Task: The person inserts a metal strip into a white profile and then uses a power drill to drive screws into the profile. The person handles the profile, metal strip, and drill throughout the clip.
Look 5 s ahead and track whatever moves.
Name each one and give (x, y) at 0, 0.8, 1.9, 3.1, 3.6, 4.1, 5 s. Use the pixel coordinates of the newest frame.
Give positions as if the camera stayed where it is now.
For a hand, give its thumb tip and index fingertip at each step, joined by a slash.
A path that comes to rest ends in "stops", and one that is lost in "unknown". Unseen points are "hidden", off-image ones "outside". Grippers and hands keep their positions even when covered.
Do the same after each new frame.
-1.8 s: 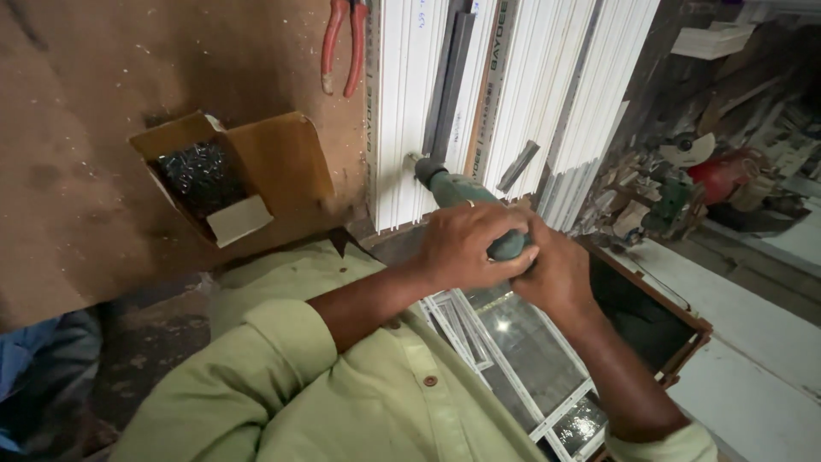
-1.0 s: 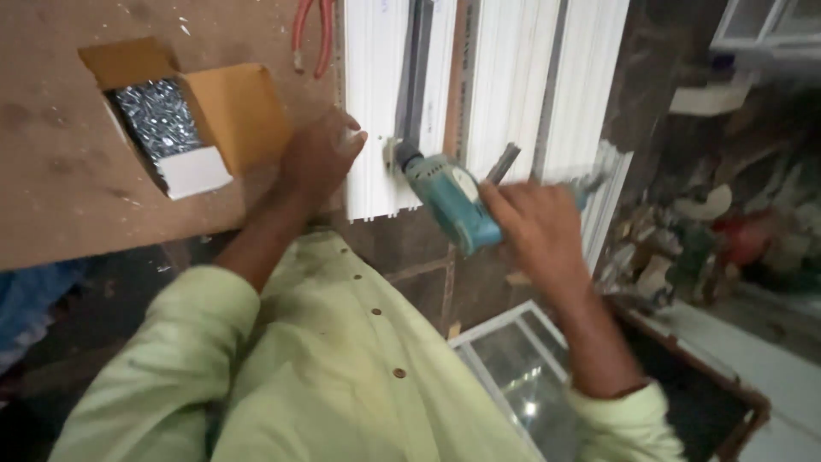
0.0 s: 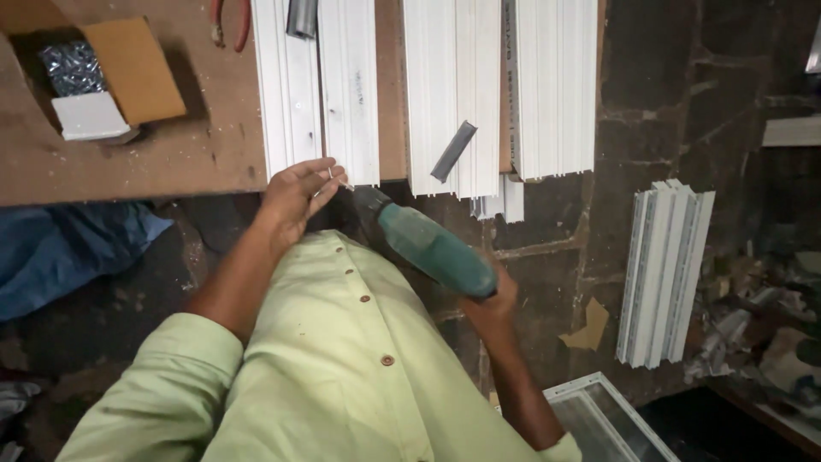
teal power drill: (432, 246) (412, 236) (403, 124) (401, 172) (407, 118) (396, 89) (379, 54)
left hand: (324, 175)/(333, 165) (318, 155)/(323, 155) (301, 138)/(313, 149) (339, 109)/(352, 147) (311, 149)/(320, 174) (371, 71)/(375, 65) (416, 17)/(409, 0)
right hand: (453, 284)/(473, 251) (421, 278)/(444, 251) (407, 167)/(448, 125) (397, 215)/(439, 185) (406, 161)/(449, 124) (406, 140)/(439, 101) (447, 116)/(457, 71)

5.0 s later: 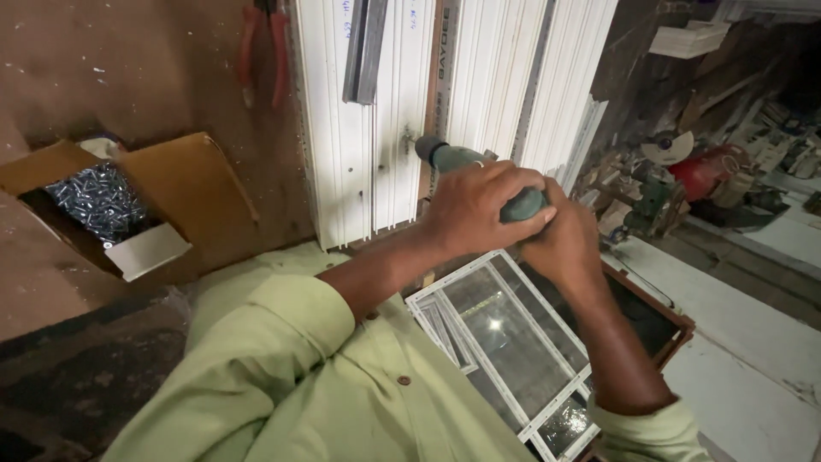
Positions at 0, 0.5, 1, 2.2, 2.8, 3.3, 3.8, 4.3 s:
teal power drill: (472, 169) (470, 168) (470, 169) (497, 219) (470, 238) (431, 237) (380, 252) (353, 268)
cardboard box of screws: (118, 203) (118, 203) (118, 203) (118, 203) (118, 203) (118, 203) (136, 181) (129, 196)
left hand: (552, 212)/(540, 182) (549, 216)/(536, 179) (544, 221)/(530, 183) (277, 274)/(272, 268) (329, 267)/(331, 251) (192, 248)/(176, 224) (100, 175)/(71, 134) (171, 256)/(158, 253)
right hand: (523, 225)/(533, 182) (520, 225)/(532, 176) (524, 220)/(524, 176) (506, 248)/(526, 221) (476, 265)/(484, 233) (444, 267)/(452, 238) (391, 289)/(408, 259) (363, 305)/(381, 278)

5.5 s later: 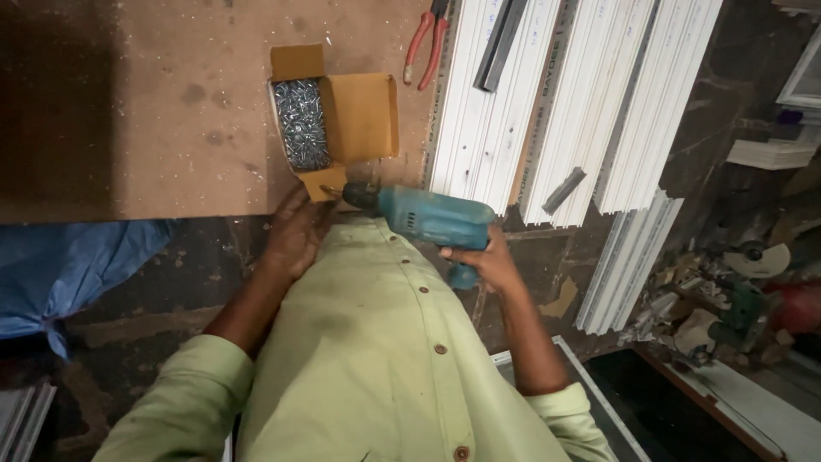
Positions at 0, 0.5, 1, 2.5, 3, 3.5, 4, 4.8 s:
teal power drill: (434, 218) (438, 216) (442, 218) (436, 226) (440, 224) (449, 220) (441, 238) (451, 210)
left hand: (318, 200)/(322, 181) (325, 201)/(325, 179) (323, 192)/(326, 188) (336, 187)/(335, 187) stops
right hand: (445, 257)/(450, 229) (449, 253)/(452, 229) (456, 257)/(458, 231) (451, 263)/(461, 234) (463, 262)/(471, 227) (466, 257)/(477, 222) (476, 275)/(475, 223) (473, 233)/(467, 230)

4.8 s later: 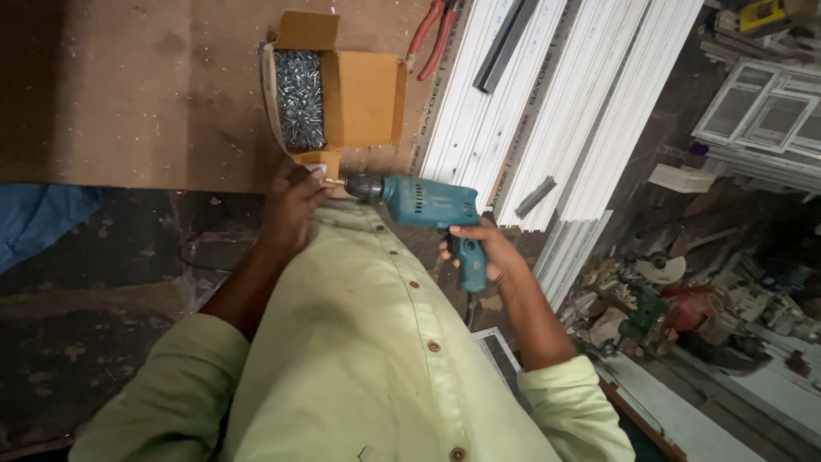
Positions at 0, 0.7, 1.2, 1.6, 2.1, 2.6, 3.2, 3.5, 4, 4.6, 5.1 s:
teal power drill: (434, 207) (476, 224) (475, 228) (462, 239) (479, 252) (488, 226) (492, 222) (485, 237) (450, 222) (411, 193) (405, 196)
left hand: (319, 172)/(311, 160) (291, 161)/(297, 173) (301, 161)/(306, 170) (333, 200)/(345, 214) (384, 146)/(397, 155) (379, 122)/(393, 123) (411, 160)/(424, 162) (319, 204)/(315, 184) (347, 169)/(357, 166) (249, 62)/(283, 81) (266, 49)/(262, 38)
right hand: (454, 231)/(446, 227) (485, 257)/(500, 226) (478, 265)/(504, 235) (470, 276)/(501, 242) (474, 287)/(516, 255) (487, 271)/(529, 243) (496, 268)/(521, 239) (492, 280)/(516, 252) (462, 266)/(487, 233) (420, 243)/(447, 208) (414, 247)/(441, 212)

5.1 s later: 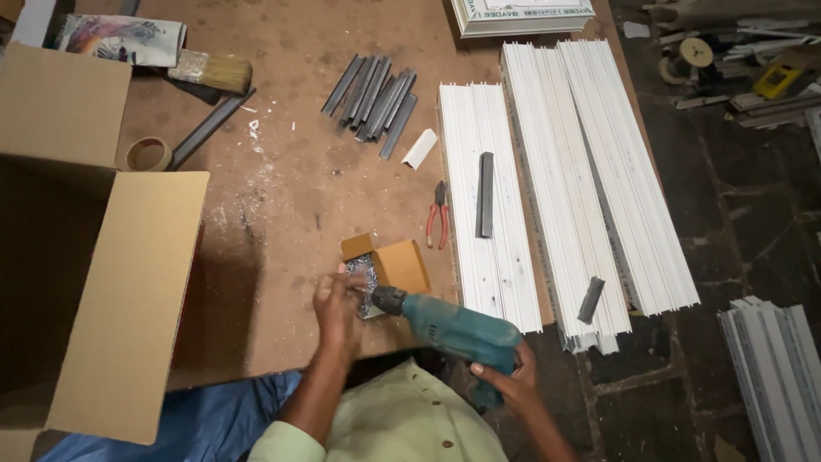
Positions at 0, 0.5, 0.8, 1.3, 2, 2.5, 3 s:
teal power drill: (459, 331) (503, 305) (494, 295) (412, 257) (400, 272) stops
short gray metal strip: (590, 299) (590, 299) (590, 299) (590, 299) (590, 299) (597, 302) (653, 249)
cardboard box of screws: (376, 275) (374, 281) (374, 282) (298, 295) stops
left hand: (345, 268)/(344, 265) (359, 303)/(323, 286) (354, 302)/(334, 275) unknown
right hand: (476, 367)/(490, 332) (501, 336)/(526, 317) (497, 320)/(500, 309) (428, 266)/(418, 273) (556, 333)/(565, 339) (570, 308)/(591, 292) (629, 262)/(646, 252)

